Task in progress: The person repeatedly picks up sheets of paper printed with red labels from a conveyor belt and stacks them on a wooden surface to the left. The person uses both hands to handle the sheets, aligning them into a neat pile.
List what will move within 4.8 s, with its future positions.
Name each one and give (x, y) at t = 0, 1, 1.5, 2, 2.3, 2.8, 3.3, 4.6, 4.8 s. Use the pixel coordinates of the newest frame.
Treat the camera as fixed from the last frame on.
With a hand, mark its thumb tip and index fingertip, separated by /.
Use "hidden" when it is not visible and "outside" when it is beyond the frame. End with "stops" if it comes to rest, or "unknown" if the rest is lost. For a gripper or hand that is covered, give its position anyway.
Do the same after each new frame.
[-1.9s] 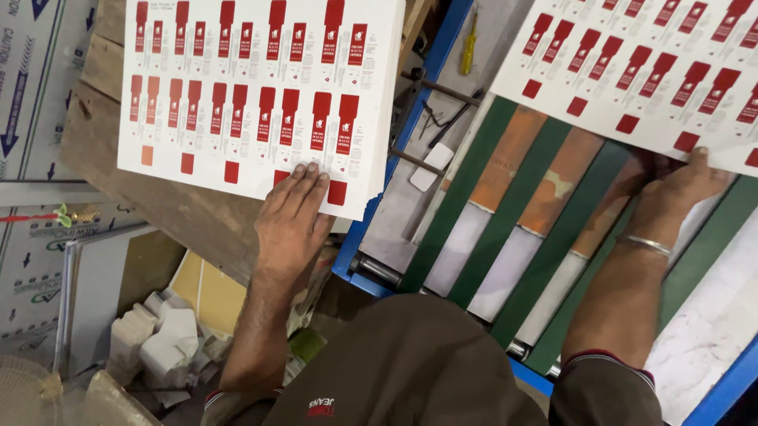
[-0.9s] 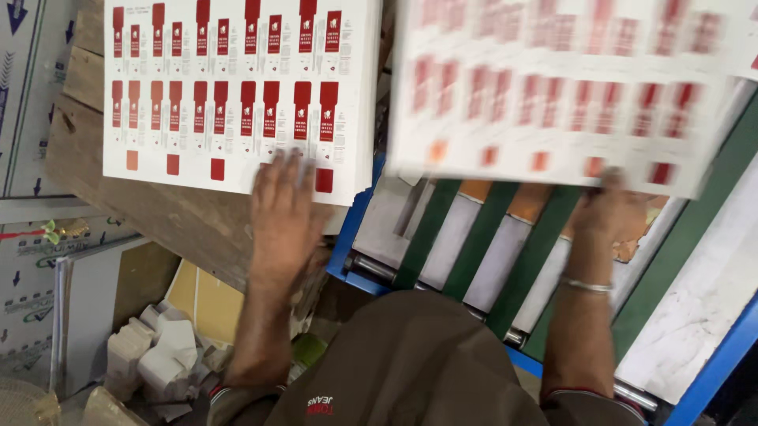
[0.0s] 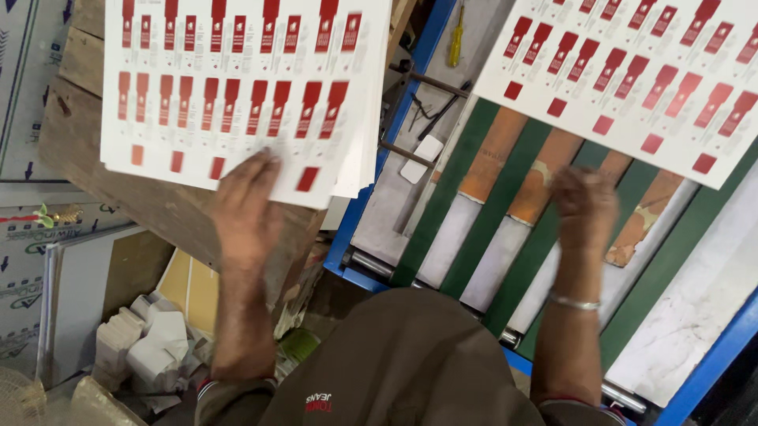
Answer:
white sheet with red labels: (231, 73) (600, 128) (621, 78) (621, 78) (621, 78) (621, 78) (621, 78) hidden hidden
white sheet with red labels: hidden (230, 70) (224, 75) (246, 71) (265, 66) (620, 104) (609, 115) (648, 24) (648, 24)
white sheet with red labels: hidden hidden hidden hidden (241, 75) (241, 75) (241, 75) (596, 122) (594, 138)
left hand: (283, 190)/(287, 159) (320, 187)/(319, 163) (308, 197)/(299, 165) (310, 182)/(310, 154) (339, 186)/(338, 157) (350, 189)/(335, 145) (326, 186)/(330, 164) (330, 178)/(312, 143) (324, 178)/(316, 152)
right hand: (589, 179)/(583, 170) (646, 210)/(667, 192) (647, 196)/(646, 189) (457, 215)/(448, 189) (432, 228)/(422, 185) (652, 199)/(691, 185) (661, 198)/(677, 187) (663, 211)/(678, 196) (662, 229)/(679, 222)

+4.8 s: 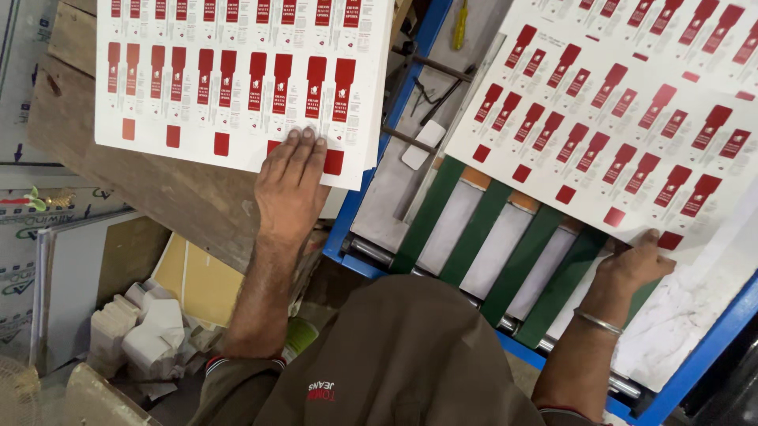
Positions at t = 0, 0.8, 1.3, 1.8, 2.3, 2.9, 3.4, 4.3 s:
white sheet with red labels: (606, 136) (661, 24) (661, 24) (661, 24) (661, 24) (661, 24) hidden hidden
white sheet with red labels: (231, 57) (228, 62) (414, 112) (598, 149) (605, 129) (627, 19) stops
white sheet with red labels: hidden hidden (234, 61) (234, 61) (234, 61) (340, 86) (592, 122) (603, 128)
left hand: (327, 168)/(319, 141) (280, 163)/(286, 134) (414, 215)/(398, 164) (330, 165)/(320, 138) (327, 169)/(323, 145) (419, 209)/(427, 172) (465, 366)/(495, 326) (337, 162)/(331, 127)
right hand: (654, 229)/(671, 222) (621, 209)/(615, 208) (520, 192)/(539, 165) (639, 237)/(659, 225) (639, 216)/(647, 205) (474, 221)/(473, 186) (656, 223)/(680, 206) (663, 227)/(672, 214)

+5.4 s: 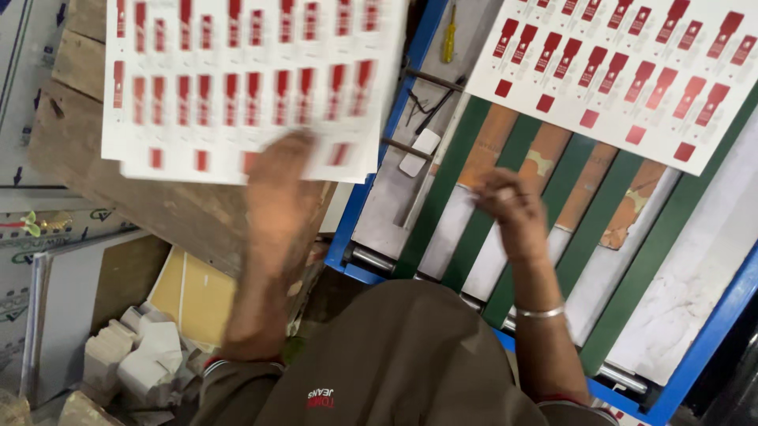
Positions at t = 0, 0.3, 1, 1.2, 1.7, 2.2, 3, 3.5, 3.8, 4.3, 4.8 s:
white sheet with red labels: (251, 65) (407, 103) (584, 132) (585, 121) (608, 20) (608, 20) (608, 20) (608, 20) hidden hidden hidden
white sheet with red labels: (112, 77) (112, 77) (112, 77) (112, 77) (304, 76) (562, 103) (581, 129) (602, 38) stops
white sheet with red labels: hidden hidden hidden hidden (239, 77) (239, 77) (239, 77) (290, 80) (401, 97) (596, 153) (577, 149)
left hand: (313, 173)/(320, 136) (425, 218)/(418, 169) (314, 176)/(321, 153) (318, 179)/(321, 155) (361, 189)/(369, 153) (351, 176)/(329, 127) (326, 170)/(326, 146) (343, 179)/(351, 145) (442, 220)/(439, 172) (331, 163)/(329, 133) (328, 167)/(329, 140)
right hand: (504, 196)/(500, 176) (501, 183)/(523, 155) (628, 206)/(642, 190) (636, 199)/(637, 185) (497, 207)/(494, 182) (617, 196)/(640, 173) (623, 212)/(625, 201) (518, 206)/(510, 190) (493, 192)/(508, 165) (641, 233)/(657, 223) (621, 222)/(636, 205)

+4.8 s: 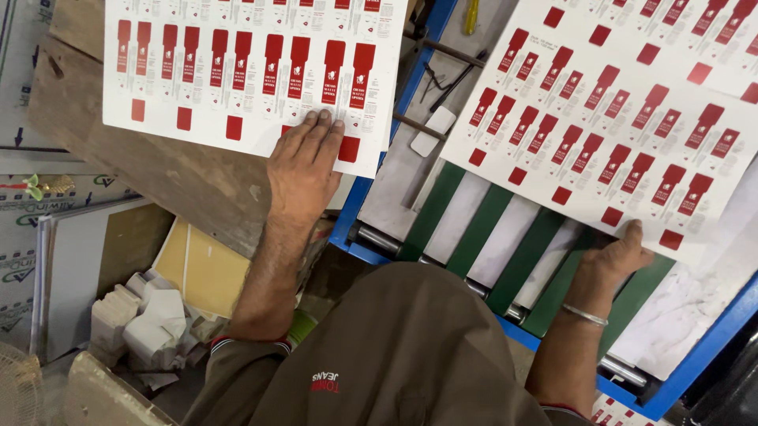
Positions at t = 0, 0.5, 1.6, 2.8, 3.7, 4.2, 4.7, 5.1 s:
white sheet with red labels: (598, 140) (618, 101) (618, 101) hidden hidden hidden hidden hidden
white sheet with red labels: (246, 47) (237, 50) (607, 140) (636, 50) (636, 50) (636, 50) (636, 50) hidden
white sheet with red labels: hidden hidden (238, 43) (293, 49) (593, 149) (604, 127) (647, 43) (647, 43)
white sheet with red labels: hidden hidden hidden (251, 52) (251, 52) (251, 52) (281, 49) (460, 87)
left hand: (336, 151)/(338, 122) (318, 156)/(319, 124) (343, 155)/(338, 117) (363, 162)/(370, 128) (339, 148)/(338, 126) (340, 156)/(339, 130) (343, 150)/(351, 117) (416, 177)/(400, 123)
right hand: (638, 220)/(654, 202) (621, 208)/(618, 200) (645, 229)/(670, 219) (500, 197)/(496, 170) (645, 245)/(661, 234) (653, 220)/(657, 205) (544, 201)/(542, 182) (548, 182)/(576, 154)

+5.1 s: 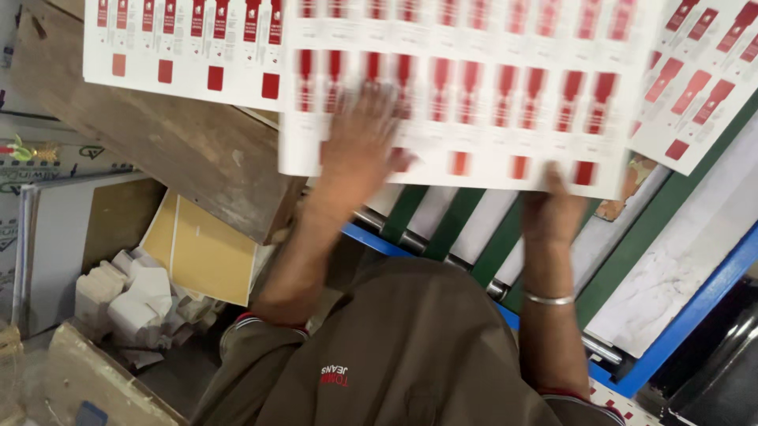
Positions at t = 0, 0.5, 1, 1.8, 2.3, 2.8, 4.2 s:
white sheet with red labels: (462, 65) (571, 133) (590, 126) (646, 17) (646, 17) (646, 17) hidden
white sheet with red labels: (184, 30) (184, 30) (184, 30) (354, 41) (606, 142) (589, 136) (671, 12)
white sheet with red labels: hidden hidden hidden (220, 4) (220, 4) (220, 4) (596, 109)
left hand: (415, 159)/(399, 102) (311, 107)/(305, 77) (330, 136)/(335, 99) (433, 205)/(440, 156) (313, 134)/(316, 108) (314, 124)/(313, 99) (325, 127)/(306, 81)
right hand: (548, 166)/(577, 138) (599, 219)/(621, 214) (625, 216)/(625, 204) (472, 181)/(488, 147) (638, 228)/(664, 216) (621, 227)/(640, 211) (635, 218)/(660, 204)

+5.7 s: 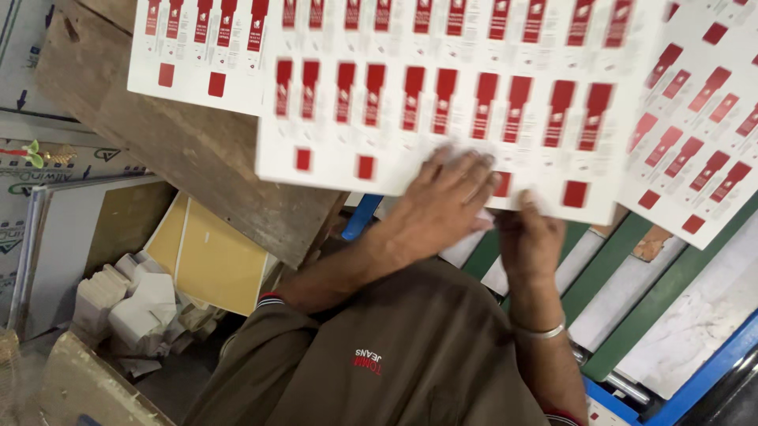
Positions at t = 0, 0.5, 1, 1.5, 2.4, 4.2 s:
white sheet with red labels: (450, 77) (639, 174) (604, 183) (707, 51) stops
white sheet with red labels: (199, 35) (199, 35) (199, 35) (289, 30) (621, 135) (631, 123)
white sheet with red labels: hidden hidden hidden hidden (286, 28) outside
left hand: (481, 216)/(484, 168) (377, 143)/(371, 100) (374, 137)/(370, 113) (349, 141)/(352, 110) (392, 147)/(372, 94) (368, 143)/(367, 105)
right hand: (533, 200)/(543, 170) (669, 268)/(687, 255) (631, 272)/(642, 266) (615, 253)/(607, 243) (646, 235)/(673, 225) unknown

